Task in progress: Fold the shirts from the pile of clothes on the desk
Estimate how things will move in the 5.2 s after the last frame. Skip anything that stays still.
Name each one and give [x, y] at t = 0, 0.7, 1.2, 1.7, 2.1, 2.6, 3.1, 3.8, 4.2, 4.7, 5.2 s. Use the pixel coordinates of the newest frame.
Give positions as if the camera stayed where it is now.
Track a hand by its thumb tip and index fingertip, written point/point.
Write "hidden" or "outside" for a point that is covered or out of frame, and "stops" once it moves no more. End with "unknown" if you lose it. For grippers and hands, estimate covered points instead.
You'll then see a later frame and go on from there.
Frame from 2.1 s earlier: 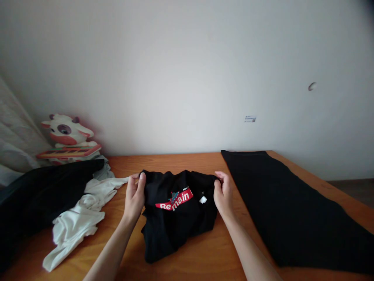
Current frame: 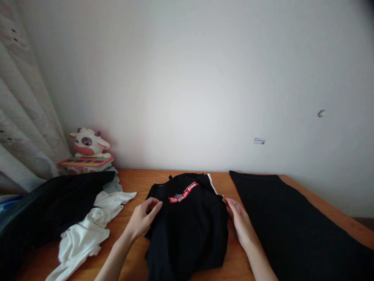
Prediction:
black T-shirt with red logo and white trim: [187, 224] [186, 217] [186, 202] [185, 200] [184, 201] [184, 200] [185, 209] [185, 234] stops
left hand: [162, 203]/[161, 207] [164, 205]/[164, 204] [161, 206]/[164, 205] [176, 234]/[177, 207] [167, 218]/[170, 197] [168, 220]/[171, 202] [150, 198]/[155, 212] [169, 221]/[171, 215] [162, 220]/[168, 213] [164, 220]/[168, 214] [166, 219]/[168, 215]
right hand: [229, 200]/[226, 199] [220, 206]/[218, 207] [223, 203]/[217, 198] [206, 212]/[205, 203] [212, 210]/[210, 206] [210, 213]/[217, 194] [219, 212]/[214, 201] [223, 212]/[219, 207] [232, 206]/[240, 200] [240, 199]/[249, 201] [216, 217]/[209, 216]

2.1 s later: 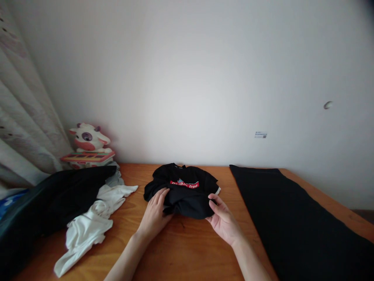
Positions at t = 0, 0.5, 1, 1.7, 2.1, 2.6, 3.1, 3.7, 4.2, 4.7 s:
black T-shirt with red logo and white trim: [183, 194] [184, 193] [184, 202] [185, 225] stops
left hand: [168, 210]/[170, 190] [168, 212]/[171, 194] [150, 192]/[155, 205] [169, 212]/[172, 207] [163, 211]/[168, 205] [164, 211]/[168, 206] stops
right hand: [211, 203]/[209, 198] [209, 205]/[217, 188] [218, 204]/[213, 194] [222, 204]/[218, 200] [231, 199]/[239, 193] [239, 192]/[248, 194] [215, 209]/[208, 208] [215, 206]/[216, 202] [213, 207]/[213, 205] [233, 199]/[239, 195]

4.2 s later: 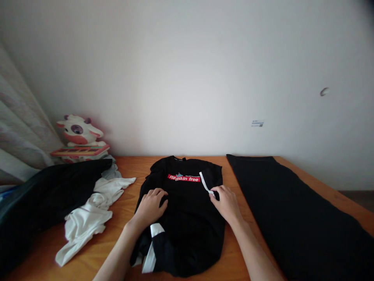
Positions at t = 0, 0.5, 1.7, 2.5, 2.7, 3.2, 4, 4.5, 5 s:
left hand: [165, 200]/[168, 196] [165, 200]/[167, 195] [164, 197]/[162, 196] [141, 186]/[141, 186] [150, 190]/[148, 191] [153, 180]/[160, 185] [165, 187]/[169, 186] [158, 193]/[160, 190] [136, 182]/[137, 178]
right hand: [211, 193]/[210, 192] [229, 186]/[235, 182] [201, 196]/[200, 200] [200, 196]/[213, 219] [198, 197]/[210, 219] stops

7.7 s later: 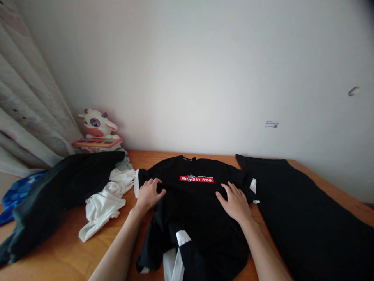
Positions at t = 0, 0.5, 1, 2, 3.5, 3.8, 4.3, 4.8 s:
black T-shirt with red logo and white trim: [195, 214] [195, 217] [195, 212] [195, 207] [194, 208] [193, 208] [193, 209] [193, 204]
left hand: [163, 188]/[161, 184] [163, 197]/[155, 184] [169, 180]/[164, 171] [169, 177]/[164, 170] [170, 177]/[163, 168] unknown
right hand: [218, 193]/[222, 185] [218, 199]/[223, 188] [217, 181]/[221, 172] [211, 164]/[213, 161] [211, 175]/[217, 166] [212, 179]/[219, 173] [209, 180]/[217, 174] [204, 171]/[212, 165]

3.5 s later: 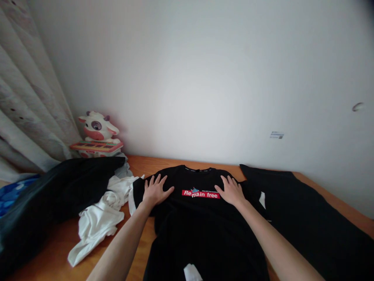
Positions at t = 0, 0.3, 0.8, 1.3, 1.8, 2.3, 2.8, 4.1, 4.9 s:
black T-shirt with red logo and white trim: [200, 224] [198, 223] [198, 225] [198, 218] [196, 213] [196, 213] [196, 213] [196, 220] [195, 220]
right hand: [217, 186]/[222, 177] [218, 191]/[225, 183] [215, 192]/[223, 185] [209, 181]/[217, 175] [209, 177]/[217, 171] [210, 176]/[217, 171] [217, 185]/[217, 184] [254, 195]/[257, 190] [254, 198]/[256, 190]

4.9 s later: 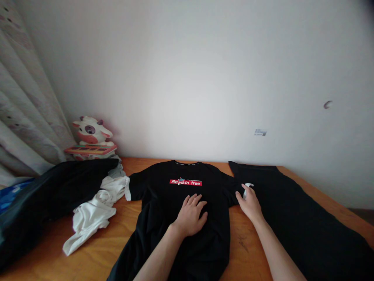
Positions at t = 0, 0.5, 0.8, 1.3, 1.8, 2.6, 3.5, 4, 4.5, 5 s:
black T-shirt with red logo and white trim: [185, 215] [185, 215] [186, 214] [185, 215] [184, 215] [184, 211] [188, 200] [186, 199] [186, 197] [186, 191]
left hand: [207, 214]/[208, 203] [208, 213]/[209, 203] [208, 213]/[209, 202] [208, 213]/[209, 203] [188, 192]/[190, 190] [154, 206]/[150, 209] [156, 205]/[160, 203] [153, 204]/[157, 188] [145, 190]/[142, 183] [127, 184]/[124, 180]
right hand: [238, 191]/[241, 184] [238, 191]/[241, 181] [242, 193]/[238, 185] [238, 190]/[236, 185] [209, 215]/[210, 222] [218, 220]/[214, 222] [226, 206]/[217, 205] [212, 216]/[220, 198] [228, 215]/[227, 201] [239, 202]/[239, 203]

